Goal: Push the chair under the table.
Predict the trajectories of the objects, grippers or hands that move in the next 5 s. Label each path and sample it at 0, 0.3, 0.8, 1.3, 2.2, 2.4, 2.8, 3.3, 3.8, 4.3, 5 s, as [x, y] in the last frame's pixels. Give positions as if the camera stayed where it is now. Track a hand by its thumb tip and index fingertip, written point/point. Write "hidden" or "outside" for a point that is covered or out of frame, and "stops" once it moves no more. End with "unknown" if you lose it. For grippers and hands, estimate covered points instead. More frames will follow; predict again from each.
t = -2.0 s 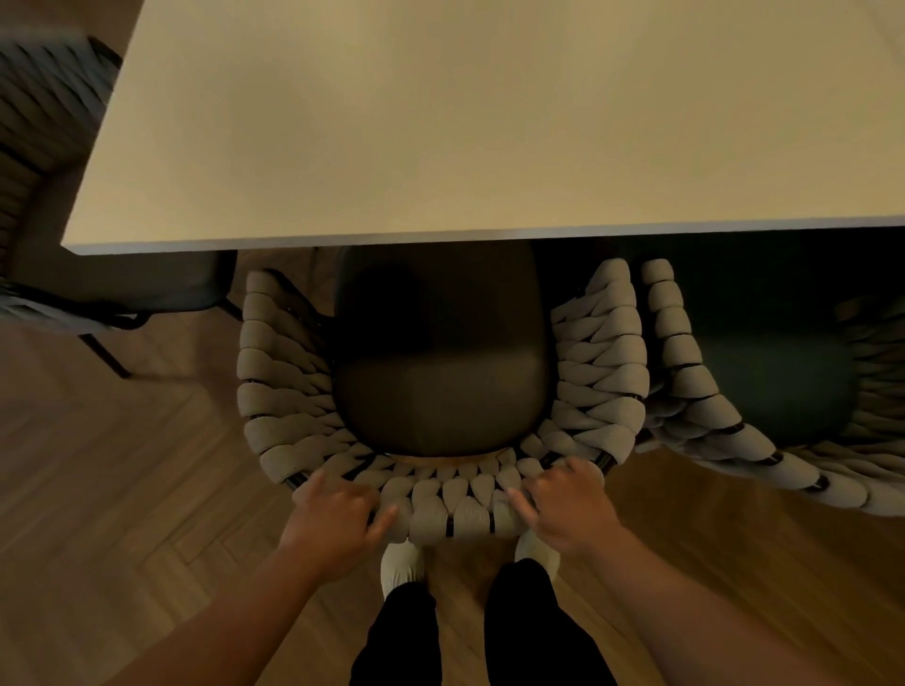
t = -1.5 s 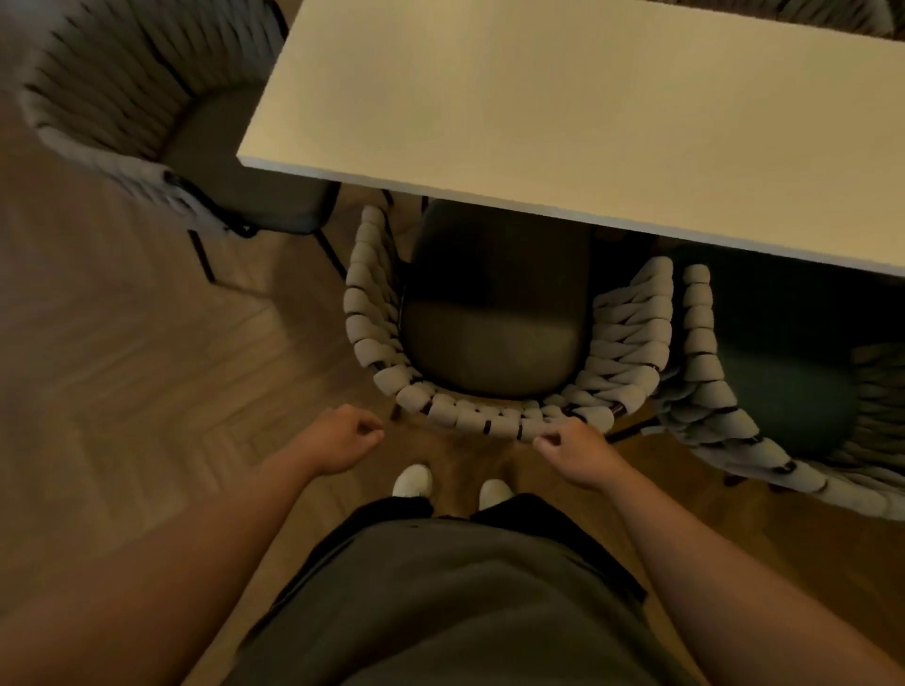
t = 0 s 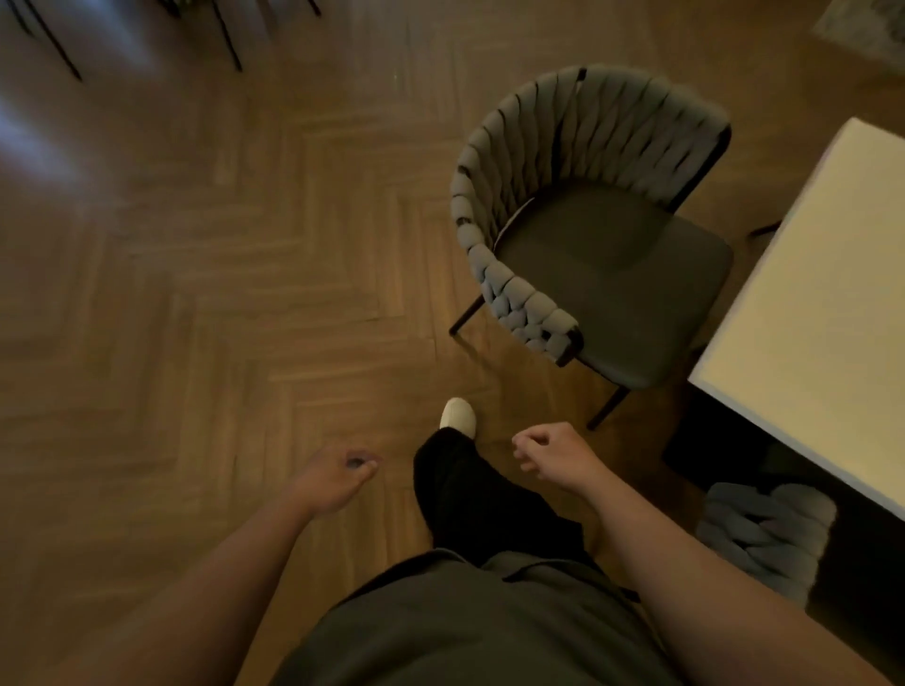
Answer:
woven chair with gray seat: [594, 262] [594, 262] [594, 262] [594, 262] [578, 242] [580, 245] [592, 247] [628, 254] [636, 255] [660, 240] [660, 240]
left hand: [375, 461]/[382, 460] [377, 267]/[382, 274] [470, 143]/[473, 156] [477, 87]/[478, 101] [514, 92]/[531, 122] [511, 97]/[533, 115] [533, 94]/[555, 127] [575, 103]/[593, 133] [584, 118]/[596, 137] [567, 62]/[569, 81] outside
right hand: [520, 439]/[510, 453] [511, 288]/[502, 294] [506, 237]/[492, 250] [456, 140]/[442, 131] [493, 108]/[481, 156] [495, 105]/[494, 165] [513, 103]/[509, 162] [557, 122]/[547, 180] [567, 126]/[551, 184] [554, 97]/[546, 113] outside

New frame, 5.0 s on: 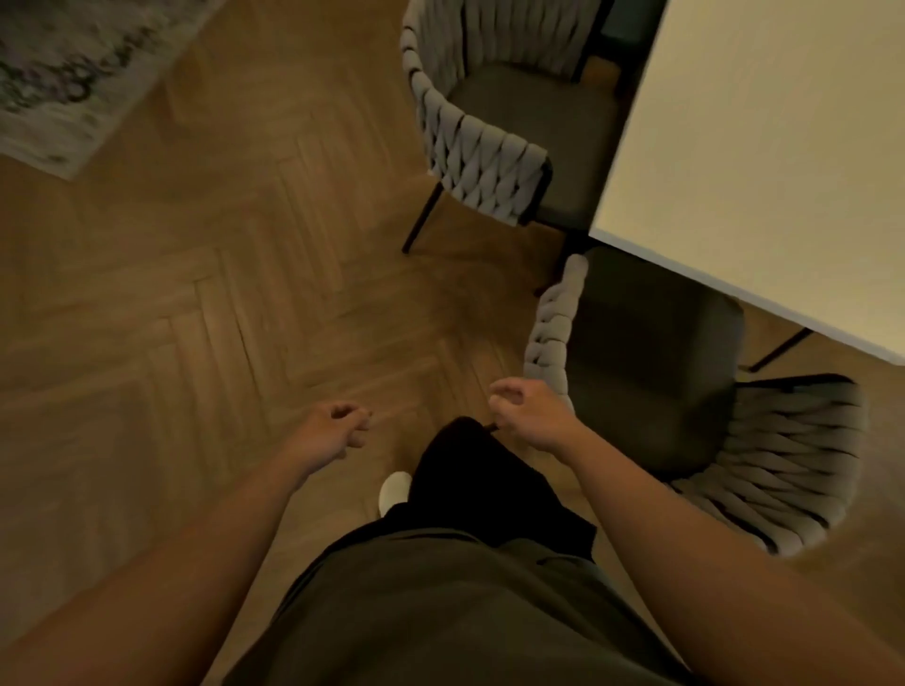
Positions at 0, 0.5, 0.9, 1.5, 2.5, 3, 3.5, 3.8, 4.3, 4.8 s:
woven chair with gray seat: [523, 120] [523, 120] [523, 120] [523, 120] [523, 120] [507, 105] [506, 110] [506, 110] [519, 99] [543, 109]
left hand: [363, 408]/[369, 414] [304, 241]/[303, 254] [311, 68]/[317, 79] outside outside outside outside outside outside outside
right hand: [489, 398]/[486, 391] [453, 224]/[454, 236] [425, 107]/[428, 128] [406, 7]/[401, 24] [412, 21]/[394, 24] [427, 67]/[418, 95] [435, 68]/[428, 102] [426, 71]/[432, 99] [436, 58]/[446, 86] [471, 68]/[476, 91]

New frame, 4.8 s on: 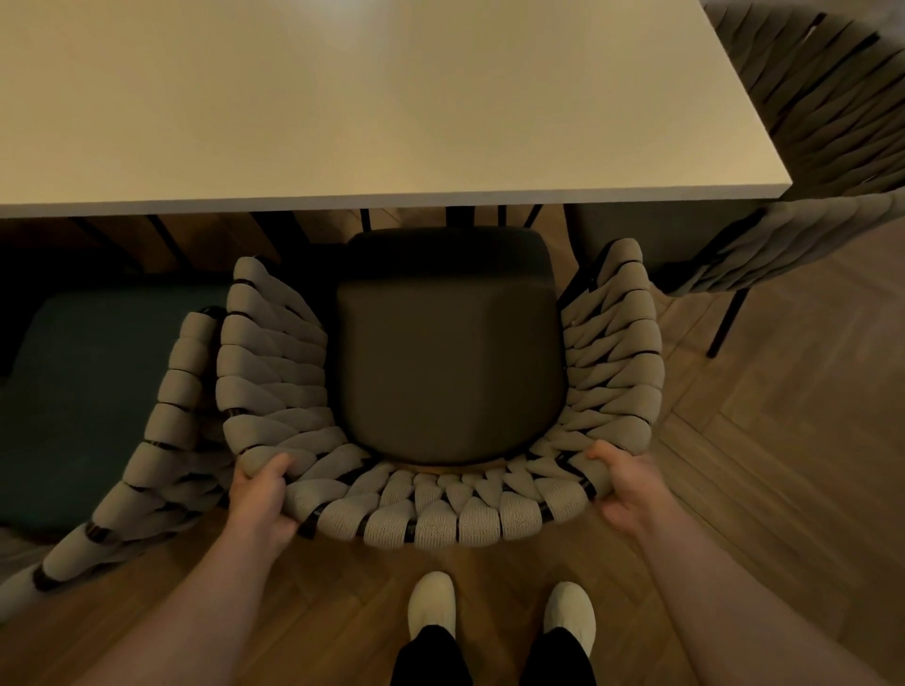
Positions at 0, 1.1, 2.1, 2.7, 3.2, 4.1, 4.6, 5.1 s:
woven chair with green seat: [78, 424] [78, 424] [78, 424] [78, 424] [78, 424] [78, 424] [37, 431] [63, 430]
left hand: [295, 452]/[263, 438] [394, 492]/[348, 485] [384, 528]/[364, 476] outside outside outside outside outside
right hand: [581, 456]/[595, 435] [482, 465]/[543, 490] [486, 493]/[505, 495] [490, 664]/[484, 639] outside [15, 543]/outside [33, 514]/[101, 513] [138, 472]/[178, 479]

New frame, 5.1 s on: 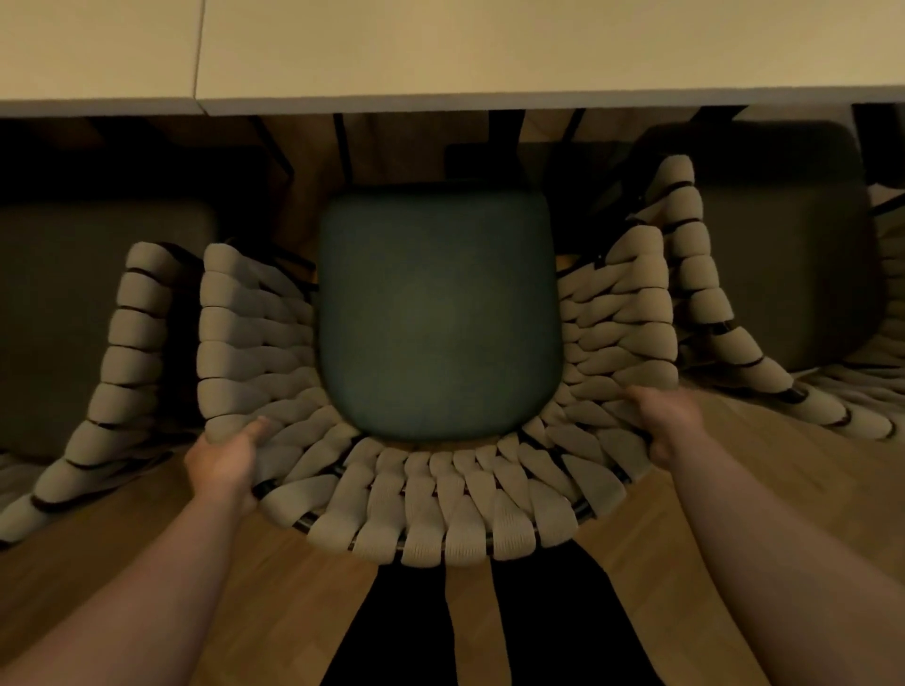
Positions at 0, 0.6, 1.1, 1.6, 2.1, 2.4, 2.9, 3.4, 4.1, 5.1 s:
woven chair with green seat: [438, 347] [437, 309] [433, 274] [429, 279] [426, 275] [426, 280] [430, 290] [437, 289] stops
left hand: [267, 417]/[247, 415] [254, 376]/[236, 373] [248, 307]/[227, 309] [247, 320]/[226, 321] [356, 381]/[346, 359] [380, 410]/[335, 427] [376, 419]/[339, 440] [320, 479]/[332, 454] outside outside
right hand: [620, 386]/[636, 392] [632, 356]/[642, 344] [608, 292]/[621, 287] [602, 305]/[621, 305] [538, 356]/[542, 355] [481, 397]/[521, 412] [490, 405]/[526, 426] [508, 465]/[502, 463] [345, 569]/[326, 601] [2, 534]/outside

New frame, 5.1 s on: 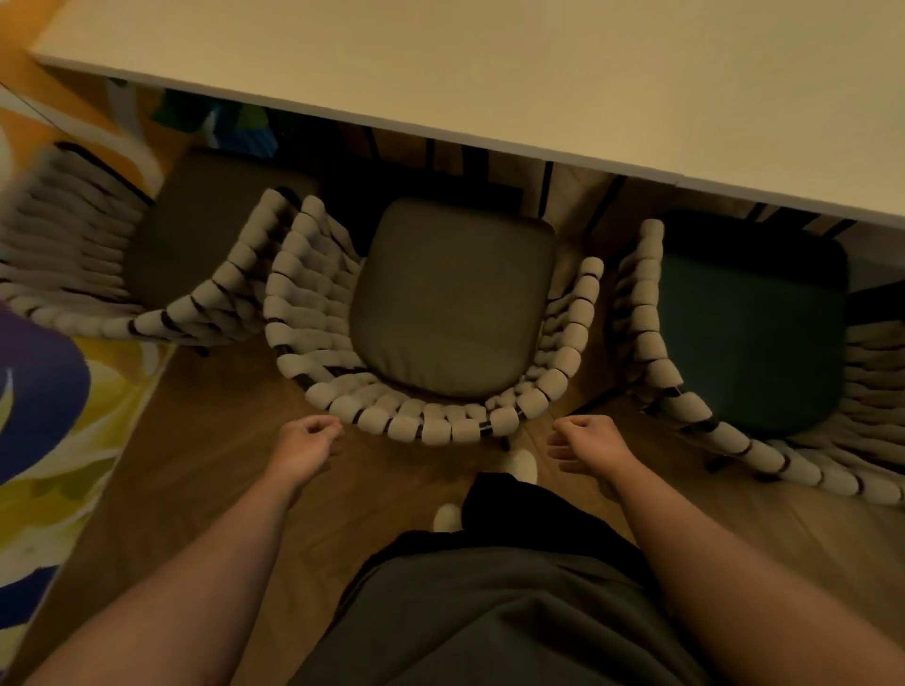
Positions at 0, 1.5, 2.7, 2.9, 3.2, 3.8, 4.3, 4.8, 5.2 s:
woven chair with gray seat: [445, 318] [439, 318] [442, 276] [441, 274] [443, 278] [447, 273] stops
left hand: [336, 425]/[344, 423] [293, 295]/[282, 296] [369, 308]/[364, 313] [368, 318]/[361, 331] [375, 327]/[350, 338] [376, 312]/[360, 325] [383, 316]/[358, 330] [382, 325]/[359, 338] [383, 321]/[366, 332]
right hand: [561, 427]/[550, 433] [533, 381]/[552, 379] [440, 326]/[453, 352] [437, 327]/[454, 357] [441, 330]/[460, 362] [440, 323]/[464, 356] [453, 333]/[475, 358] [453, 340]/[474, 363] [446, 334]/[473, 367]

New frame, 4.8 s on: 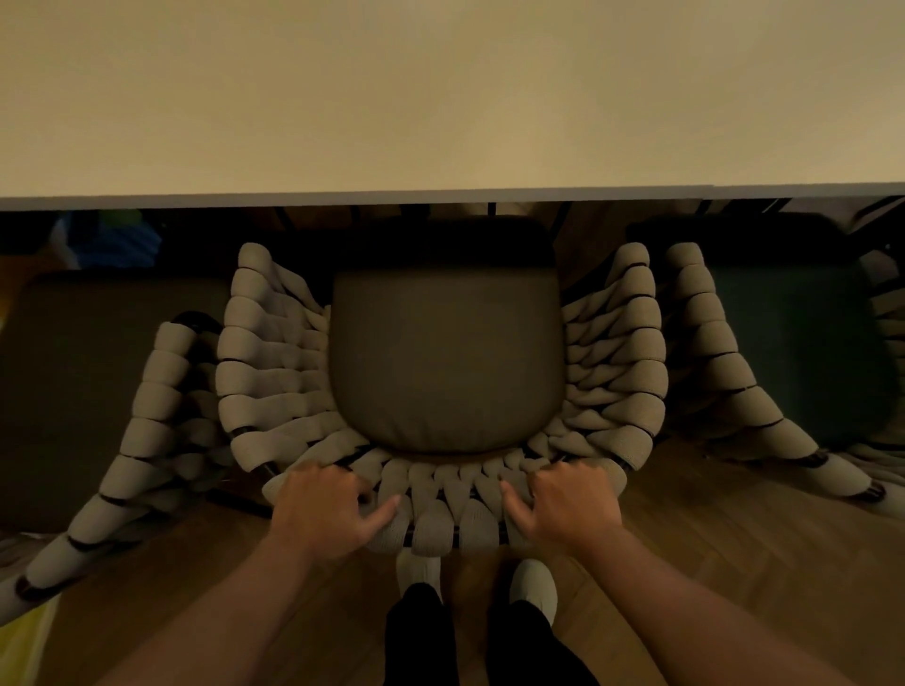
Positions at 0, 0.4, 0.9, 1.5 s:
left hand: [402, 491]/[364, 508] [404, 487]/[371, 494] [406, 509]/[374, 506] [403, 506]/[365, 513]

